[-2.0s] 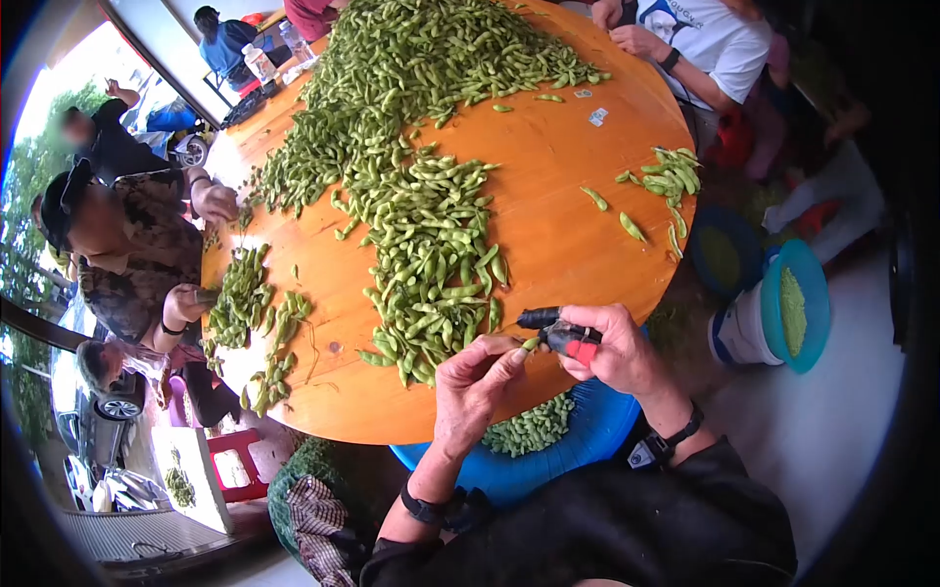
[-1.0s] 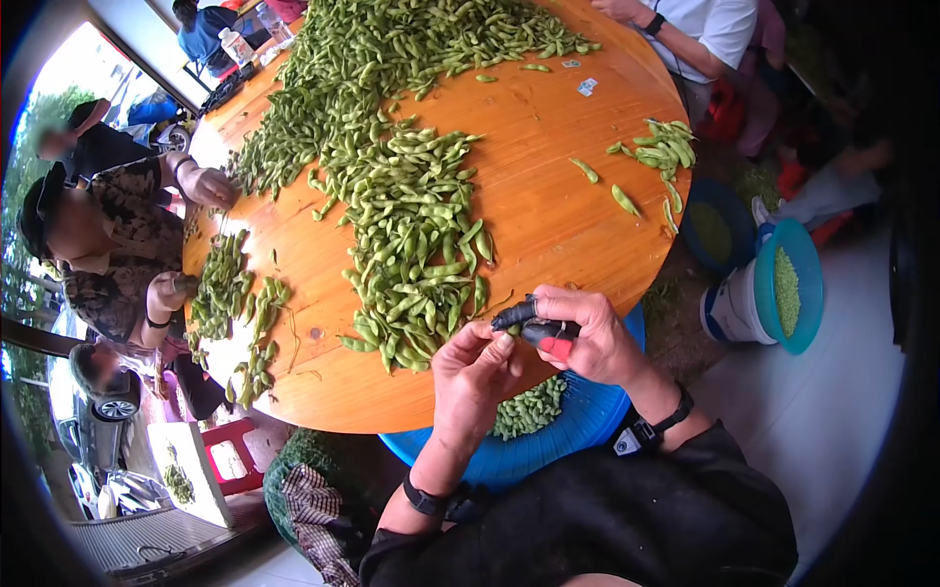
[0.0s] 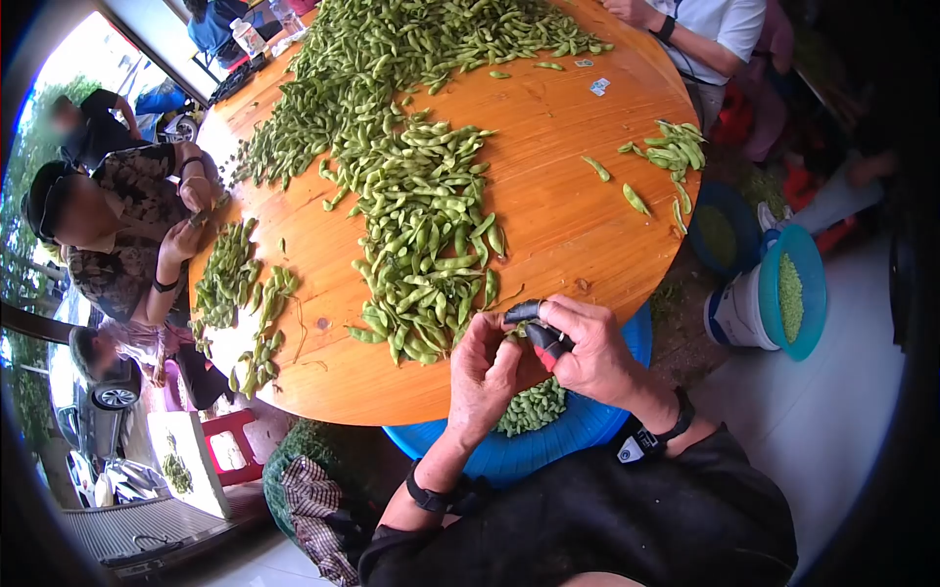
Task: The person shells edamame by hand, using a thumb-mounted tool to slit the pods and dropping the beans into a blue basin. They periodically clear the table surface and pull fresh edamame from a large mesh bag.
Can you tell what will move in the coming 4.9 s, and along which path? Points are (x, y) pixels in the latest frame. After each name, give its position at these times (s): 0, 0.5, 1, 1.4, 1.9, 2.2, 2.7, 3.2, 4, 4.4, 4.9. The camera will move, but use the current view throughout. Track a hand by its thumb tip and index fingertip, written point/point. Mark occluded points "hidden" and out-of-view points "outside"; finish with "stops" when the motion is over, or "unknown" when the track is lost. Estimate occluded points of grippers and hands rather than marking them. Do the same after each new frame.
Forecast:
green edamame pod: hidden hidden (524, 309) (528, 332) (526, 305) (533, 312) (532, 315) (532, 332) hidden hidden hidden
left hand: (515, 332)/(516, 328) (491, 307)/(492, 299) (520, 315)/(518, 310) (517, 328)/(514, 328) (518, 311)/(514, 311) (525, 317)/(502, 310) (526, 319)/(503, 309) (523, 323)/(522, 300) (521, 348)/(525, 327) (519, 337)/(524, 317) (536, 345)/(525, 337)
right hand: (551, 344)/(530, 320) (674, 246)/(667, 208) (558, 327)/(533, 298) (555, 323)/(546, 328) (555, 329)/(552, 332) (553, 327)/(544, 324) (555, 330)/(549, 330) (556, 334)/(551, 330) (545, 336)/(531, 310) (539, 311)/(528, 288) (527, 331)/(521, 300)

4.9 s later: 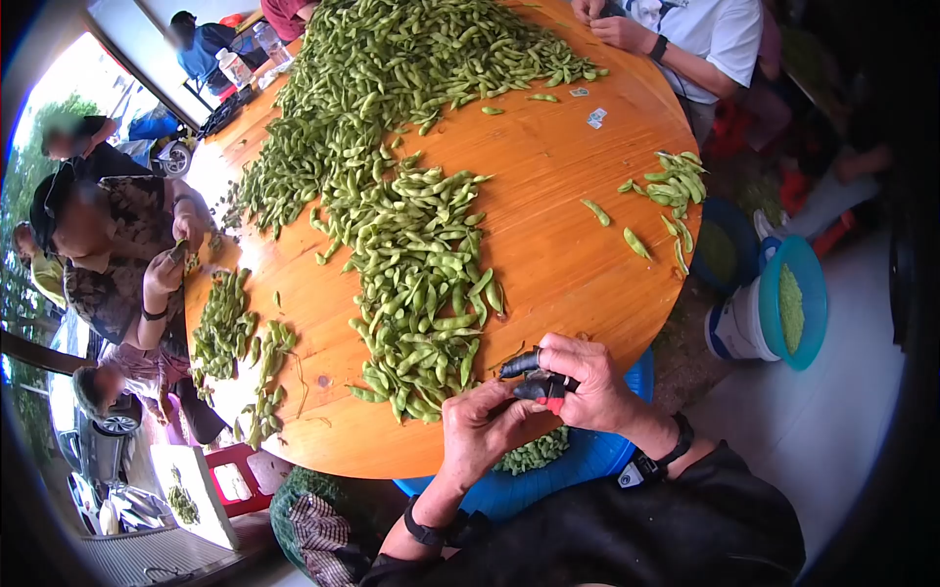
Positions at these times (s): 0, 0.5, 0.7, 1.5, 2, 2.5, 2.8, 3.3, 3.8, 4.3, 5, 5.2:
green edamame pod: hidden hidden hidden hidden (538, 355) (547, 355) (553, 355) (616, 220) stops
left hand: (537, 402)/(526, 394) (531, 398)/(532, 405) (533, 393)/(539, 394) (543, 381)/(542, 385) (542, 364)/(551, 363) (539, 377)/(553, 349) (551, 383)/(564, 360) (497, 389)/(553, 391) (563, 473)/(576, 450) (657, 413)/(685, 381) (497, 300)/(483, 290) (490, 312)/(484, 301)
right hand: (528, 395)/(521, 367) (545, 388)/(520, 369) (546, 381)/(529, 351) (562, 375)/(544, 354) (563, 358)/(543, 335) (563, 379)/(544, 348) (581, 354)/(569, 333) (675, 274)/(667, 256) (656, 319)/(647, 311) (732, 278)/(727, 266) (617, 310)/(610, 291) (603, 327)/(596, 310)

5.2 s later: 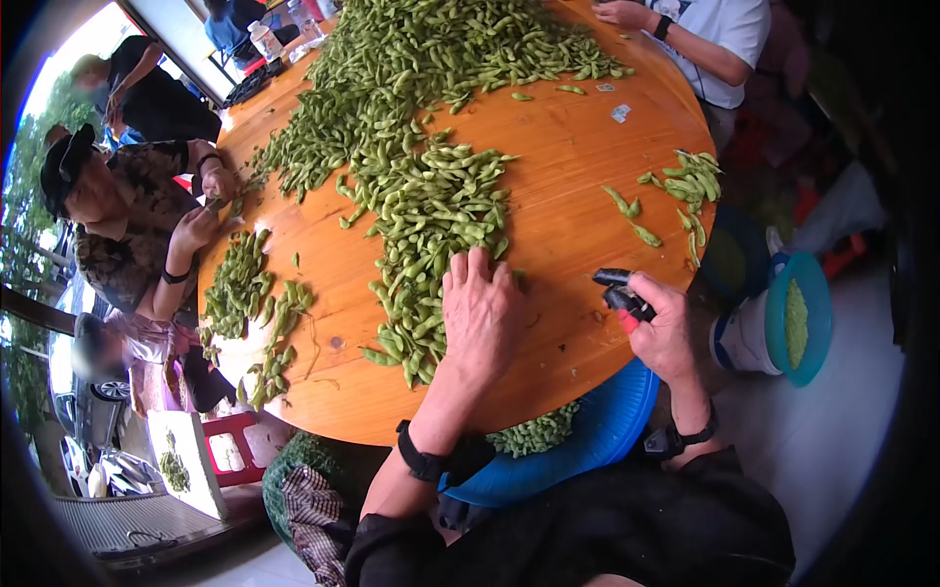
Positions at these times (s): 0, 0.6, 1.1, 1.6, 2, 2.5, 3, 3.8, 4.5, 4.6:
green edamame pod: hidden (539, 310) (547, 315) (551, 322) (562, 331) (564, 330) (568, 344) (553, 349) (544, 365) (547, 374)
left hand: (510, 281)/(505, 270) (528, 318)/(527, 324) (531, 321)/(541, 340) (535, 332)/(534, 342) (547, 338)/(563, 344) (554, 340)/(557, 347) (559, 352)/(569, 355) (543, 359)/(540, 355) (542, 368)/(539, 368) (542, 378)/(541, 374)
right hand: (618, 304)/(613, 286) (565, 338)/(541, 329) (577, 336)/(572, 344) (576, 344)/(562, 336) (593, 338)/(564, 331) (587, 349)/(576, 356) (593, 353)/(583, 355) (580, 356)/(571, 360) (571, 376)/(560, 369) (576, 381)/(569, 379)

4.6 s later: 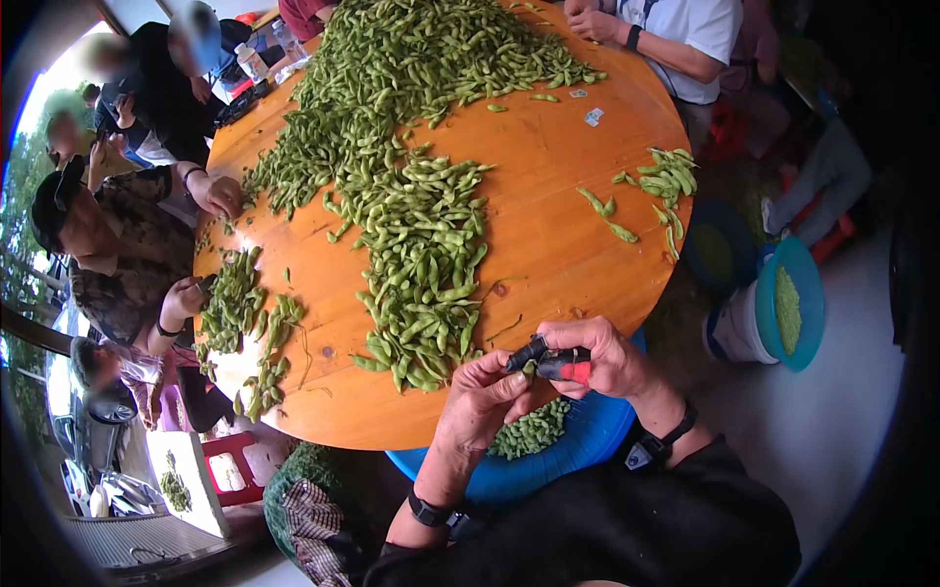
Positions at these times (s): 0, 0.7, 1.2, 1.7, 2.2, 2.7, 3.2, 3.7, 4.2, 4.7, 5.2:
green edamame pod: (529, 368) (525, 353) (521, 352) (518, 350) (513, 353) (521, 352) hidden hidden hidden hidden hidden
green edamame pod: hidden hidden hidden hidden hidden hidden hidden (522, 310) (527, 327) (532, 351) (515, 345)
left hand: (524, 373)/(523, 369) (513, 355)/(507, 346) (520, 362)/(510, 344) (506, 354)/(514, 337) (516, 357)/(517, 328) (511, 364)/(518, 334) (438, 299)/(446, 285) (504, 328)/(504, 324) (510, 354)/(506, 347) (536, 364)/(523, 333) (508, 345)/(518, 323)
right hand: (558, 374)/(550, 372) (550, 362)/(546, 363) (544, 375)/(541, 375) (552, 372)/(543, 361) (547, 379)/(533, 352) (560, 361)/(549, 347) (667, 286)/(656, 251) (560, 335)/(537, 332) (563, 351)/(543, 352) (557, 363)/(545, 356) (550, 361)/(541, 346)

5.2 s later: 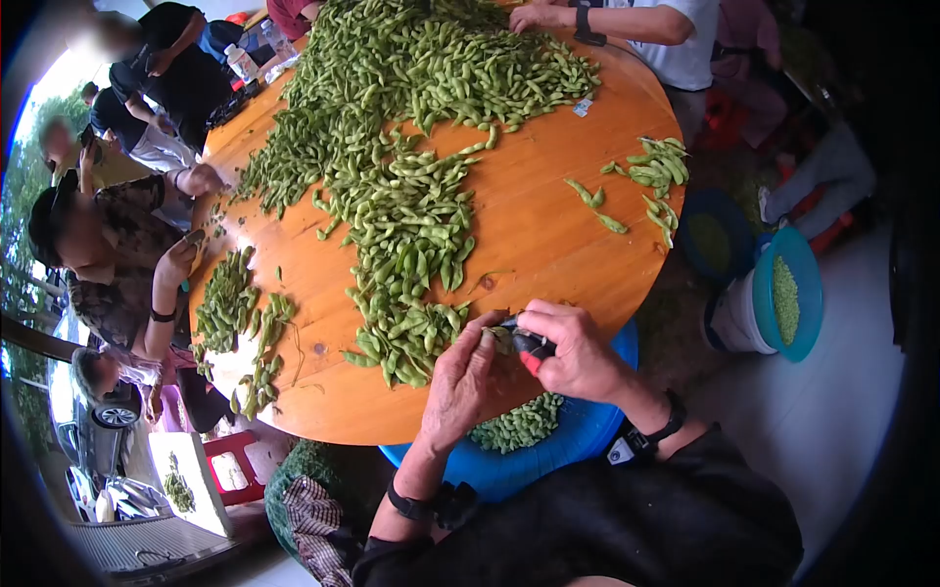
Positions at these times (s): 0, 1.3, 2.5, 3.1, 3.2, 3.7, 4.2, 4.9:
left hand: (493, 340)/(505, 317) (487, 340)/(492, 327) (491, 385)/(497, 370) (434, 322)/(444, 295) (436, 318)/(441, 298) (427, 327)/(437, 305) (467, 310)/(469, 297) (514, 341)/(498, 340)
right hand: (537, 355)/(527, 340) (532, 346)/(516, 310) (658, 241)/(651, 212) (604, 281)/(597, 259) (598, 289)/(590, 267) (580, 323)/(554, 295) (572, 325)/(550, 301) (540, 346)/(536, 353)

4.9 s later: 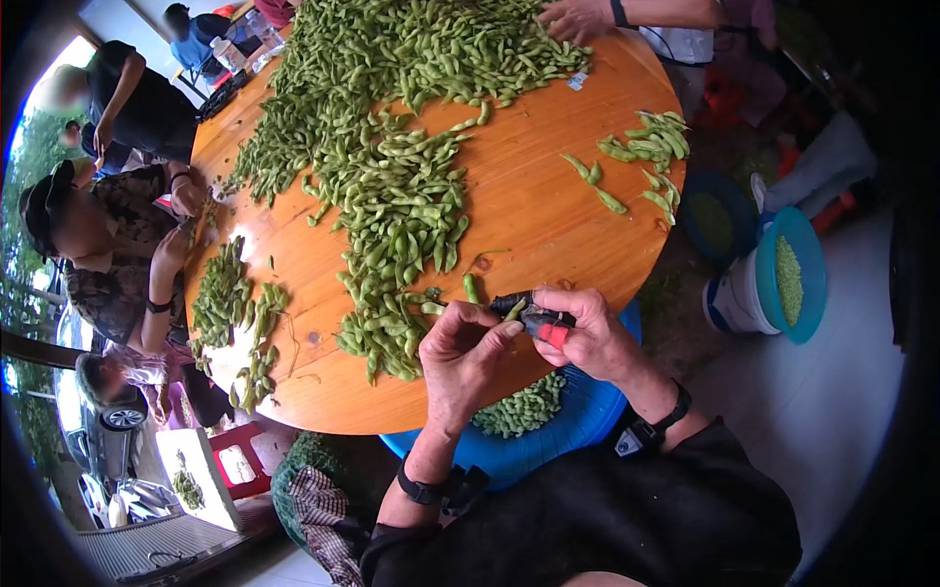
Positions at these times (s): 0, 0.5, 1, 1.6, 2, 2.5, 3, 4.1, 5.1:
green edamame pod: (515, 311) (519, 318) (502, 335) (506, 337) (515, 322) (574, 283) (628, 245) stops
green edamame pod: (470, 288) (470, 288) (470, 288) (470, 288) (470, 288) (474, 281) (506, 301) (516, 341) (511, 325)
left hand: (511, 324)/(494, 323) (498, 322)/(496, 297) (499, 340)/(492, 307) (507, 344)/(510, 303) (518, 345)/(513, 297) (478, 305)/(466, 296) (500, 320)/(491, 317) (508, 347)/(515, 326) (502, 343)/(503, 310)
right hand: (539, 328)/(535, 336) (544, 328)/(534, 327) (540, 352)/(520, 334) (543, 355)/(523, 325) (553, 339)/(535, 311) (616, 277)/(603, 243) (539, 328)/(528, 330) (564, 352)/(540, 337) (554, 342)/(535, 310)

